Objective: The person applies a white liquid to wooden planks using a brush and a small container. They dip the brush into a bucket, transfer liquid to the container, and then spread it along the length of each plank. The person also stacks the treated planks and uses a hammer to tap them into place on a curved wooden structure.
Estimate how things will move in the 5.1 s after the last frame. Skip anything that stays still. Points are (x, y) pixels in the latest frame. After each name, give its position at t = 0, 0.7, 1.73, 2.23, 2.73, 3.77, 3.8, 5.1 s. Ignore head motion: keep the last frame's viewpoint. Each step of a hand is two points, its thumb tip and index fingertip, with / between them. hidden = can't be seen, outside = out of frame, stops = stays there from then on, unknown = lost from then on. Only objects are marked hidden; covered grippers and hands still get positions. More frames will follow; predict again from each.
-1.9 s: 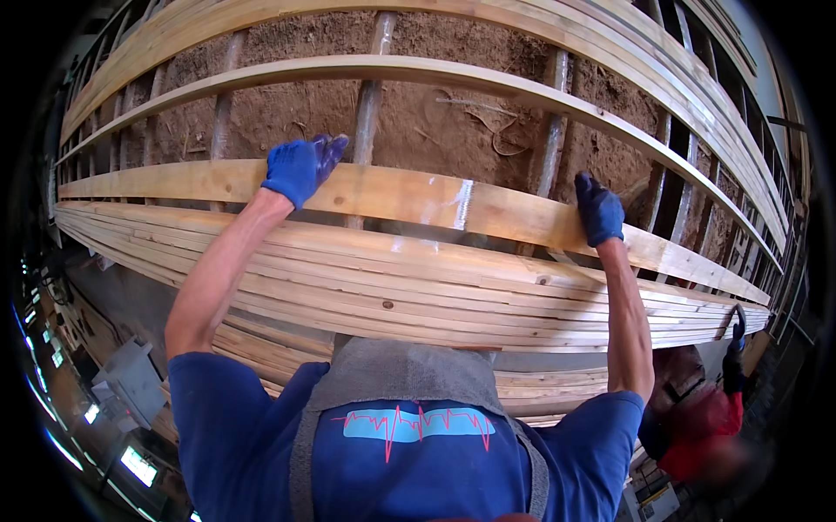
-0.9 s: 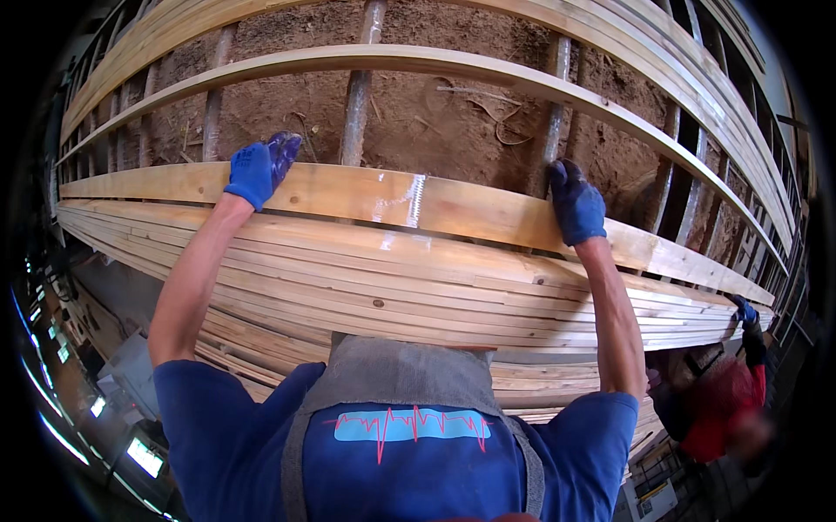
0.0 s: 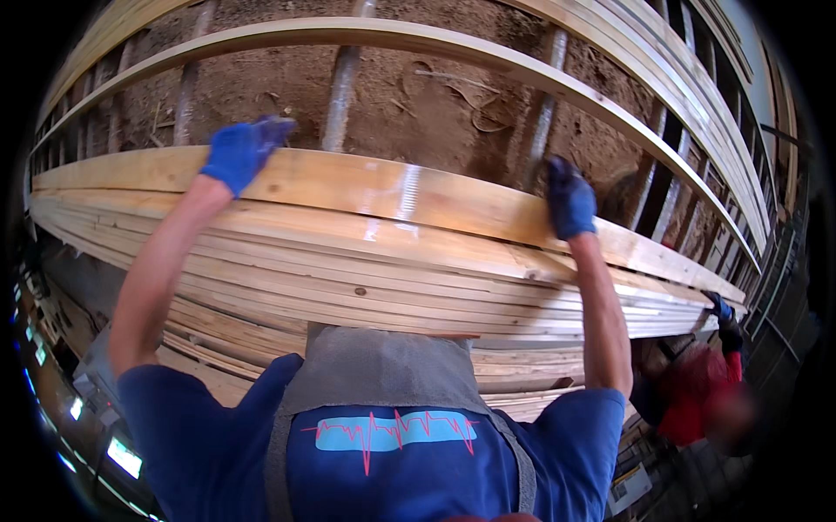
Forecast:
wide finger-jointed wooden plank: (402, 193) (449, 196) (427, 232) (427, 232) (427, 232) (432, 149) (441, 143) (101, 94)
long narrow wooden plank: (389, 234) (389, 234) (335, 252) (198, 470) hidden hidden hidden hidden
left hand: (286, 131)/(283, 122) (324, 142)/(308, 136) (188, 361)/(160, 349) unknown
right hand: (555, 163)/(557, 168) (559, 229)/(578, 216) (505, 353)/(520, 349) (678, 461)/(694, 470) (486, 425)/(510, 422) (490, 126)/(497, 106) (463, 119)/(470, 97) (46, 186)/(44, 173)

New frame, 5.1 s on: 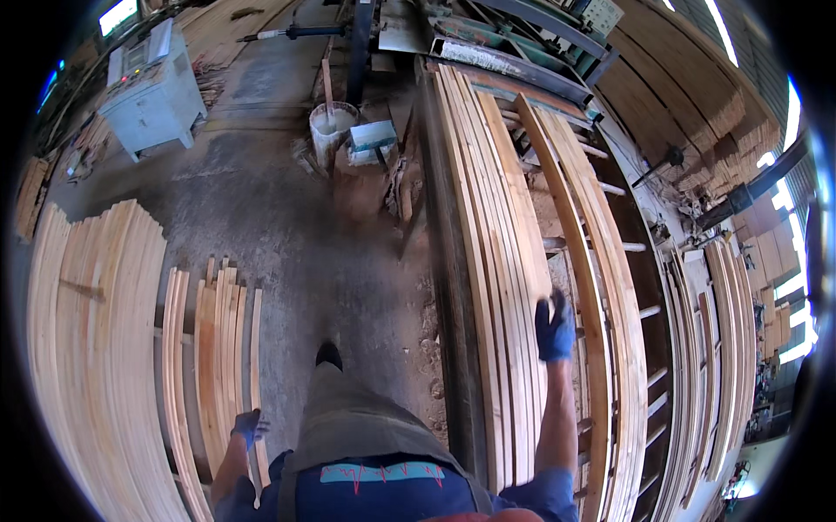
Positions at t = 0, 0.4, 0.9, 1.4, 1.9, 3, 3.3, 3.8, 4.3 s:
bunch of wooden planks on edge: (503, 320) (503, 320) (503, 320) (461, 160) (461, 141) (480, 201) (462, 144) stops
wooden stirring stick: (328, 89) (328, 89) (328, 89) (328, 89) (328, 89) (328, 89) (328, 89) (320, 93) (306, 103)
left hand: (257, 406)/(263, 415) (316, 232)/(318, 236) (401, 83)/(408, 78) (451, 84)/(443, 88) (455, 89)/(451, 85) (428, 78)/(430, 66) (327, 119)/(324, 118) (321, 84)/(318, 90) (298, 94)/(309, 91)
right hand: (543, 301)/(559, 289) (512, 256)/(525, 261) (496, 217)/(508, 218) (481, 163)/(486, 169) (488, 164)/(488, 176) (505, 183)/(509, 190) (453, 166)/(457, 168) (306, 184)/(307, 190) (317, 127)/(309, 129)

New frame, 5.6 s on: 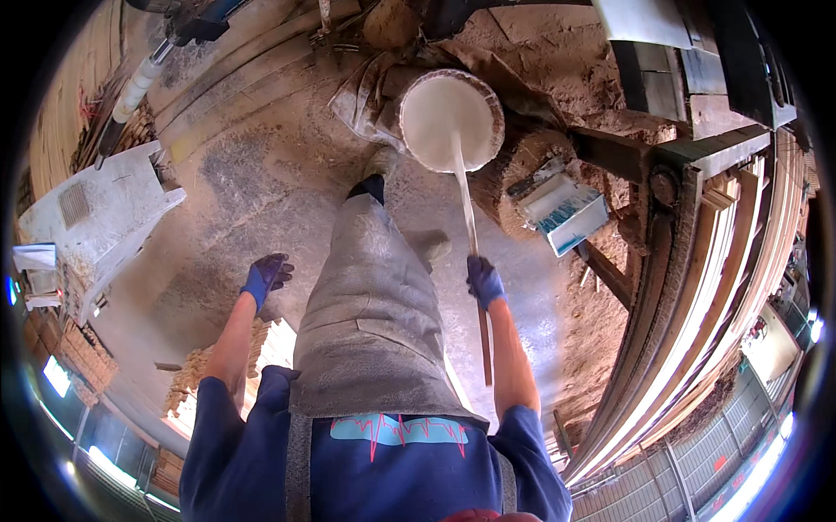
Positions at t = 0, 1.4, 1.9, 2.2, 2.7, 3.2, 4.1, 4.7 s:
wooden stirring stick: (474, 254) (476, 225) (468, 254) (461, 220) (458, 268) (458, 231) (569, 325) (564, 327)
round white glue bucket: (451, 121) (451, 121) (449, 125) (445, 124) (454, 137) (452, 155) (622, 306) (653, 331)
left hand: (282, 256)/(287, 257) (300, 219)/(310, 207) (415, 89)/(403, 74) (414, 82)/(406, 66) (419, 98)/(408, 86) (378, 123)/(371, 109) (543, 256)/(500, 203) (610, 272)/(595, 222)
right hand: (470, 256)/(469, 265) (468, 233)/(483, 237) (470, 298)/(479, 303) (455, 245)/(461, 250) (459, 319)/(460, 315) (465, 251)/(464, 247) (564, 330)/(561, 323) (554, 325)/(547, 316)

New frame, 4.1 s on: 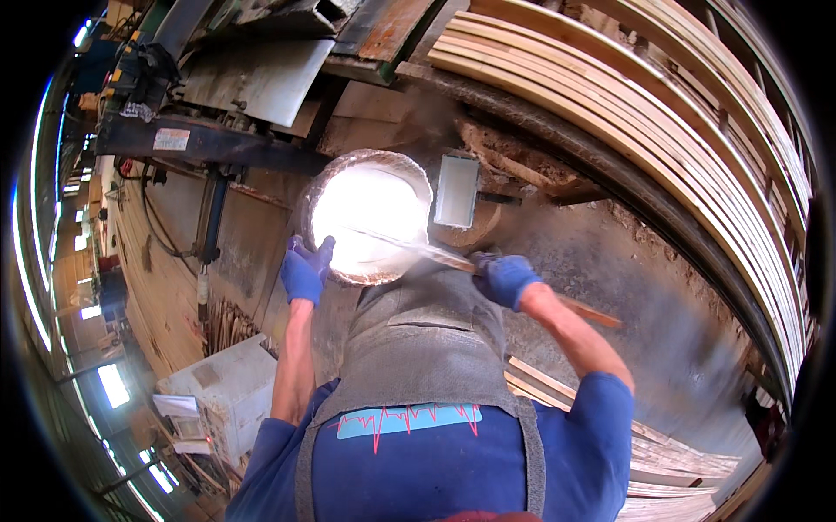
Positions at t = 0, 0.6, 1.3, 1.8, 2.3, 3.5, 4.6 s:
wooden stirring stick: (470, 266) (439, 262) (434, 264) (426, 265) (459, 269) (511, 317) (472, 255)
round white glue bucket: (368, 217) (397, 199) (389, 196) (392, 196) (392, 197) (391, 195) (374, 200)
left hand: (332, 242)/(301, 240) (366, 208)/(323, 203) (361, 204)/(321, 200) (349, 210)/(315, 207) (341, 212)/(315, 208) (342, 213)/(316, 210) (337, 237)/(323, 248)
right hand: (479, 275)/(483, 272) (439, 276)/(442, 275) (435, 278)/(438, 276) (434, 279)/(436, 280) (476, 293)/(480, 289) (544, 368)/(547, 359) (474, 277)/(473, 285)

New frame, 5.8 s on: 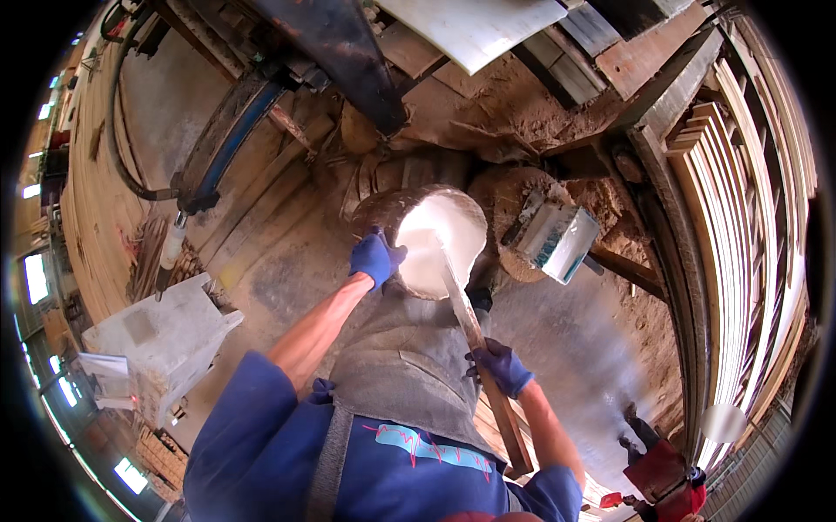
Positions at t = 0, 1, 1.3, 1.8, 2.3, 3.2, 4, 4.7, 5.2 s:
wooden stirring stick: (475, 342) (365, 168) stops
round white glue bucket: (428, 240) (424, 207) stops
teal glue applicator box with handle: (559, 243) (559, 243) (559, 243) (559, 243) (559, 243) (559, 243) (546, 235) (708, 259) (763, 336)
small metal scraper: (521, 219) (512, 238) (462, 256) (429, 264) (450, 269) hidden hidden hidden hidden
left hand: (404, 248)/(380, 235) (298, 313)/(302, 317) (289, 340)/(291, 340) (291, 316)/(295, 318) (295, 326)/(301, 327) (322, 313)/(328, 314) (398, 402)/(402, 402) (445, 336)/(453, 337) (559, 296)/(555, 290)
right hand: (476, 349)/(470, 345) (496, 254)/(506, 251) (459, 276)/(462, 278) (423, 280)/(427, 283) (451, 292)/(460, 288) (593, 266)/(599, 259) (560, 254)/(563, 253) (700, 302)/(695, 291) (754, 351)/(751, 353)

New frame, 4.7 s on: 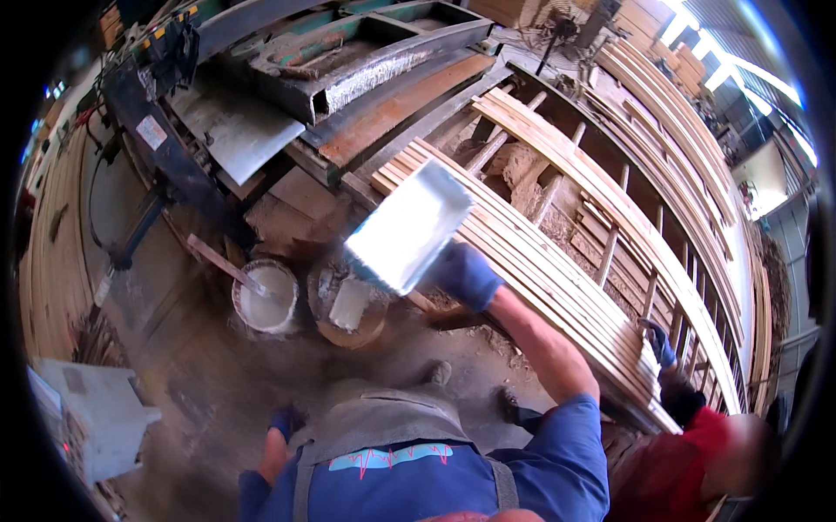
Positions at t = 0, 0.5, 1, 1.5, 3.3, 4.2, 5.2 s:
teal glue applicator box with handle: (409, 228) (622, 285) (620, 303) (574, 256) (436, 129) (651, 314) (493, 199)
left hand: (293, 401)/(302, 403) (355, 337)/(356, 335) (445, 199)/(437, 184) (417, 146)/(411, 143) (380, 240)/(369, 224) (412, 219)/(396, 175) (398, 219)/(371, 198)
right hand: (424, 268)/(427, 266) (624, 308)/(623, 312) (624, 324)/(622, 327) (581, 283)/(577, 281) (449, 153)/(457, 165) (655, 335)/(654, 344) (514, 227)/(513, 229)

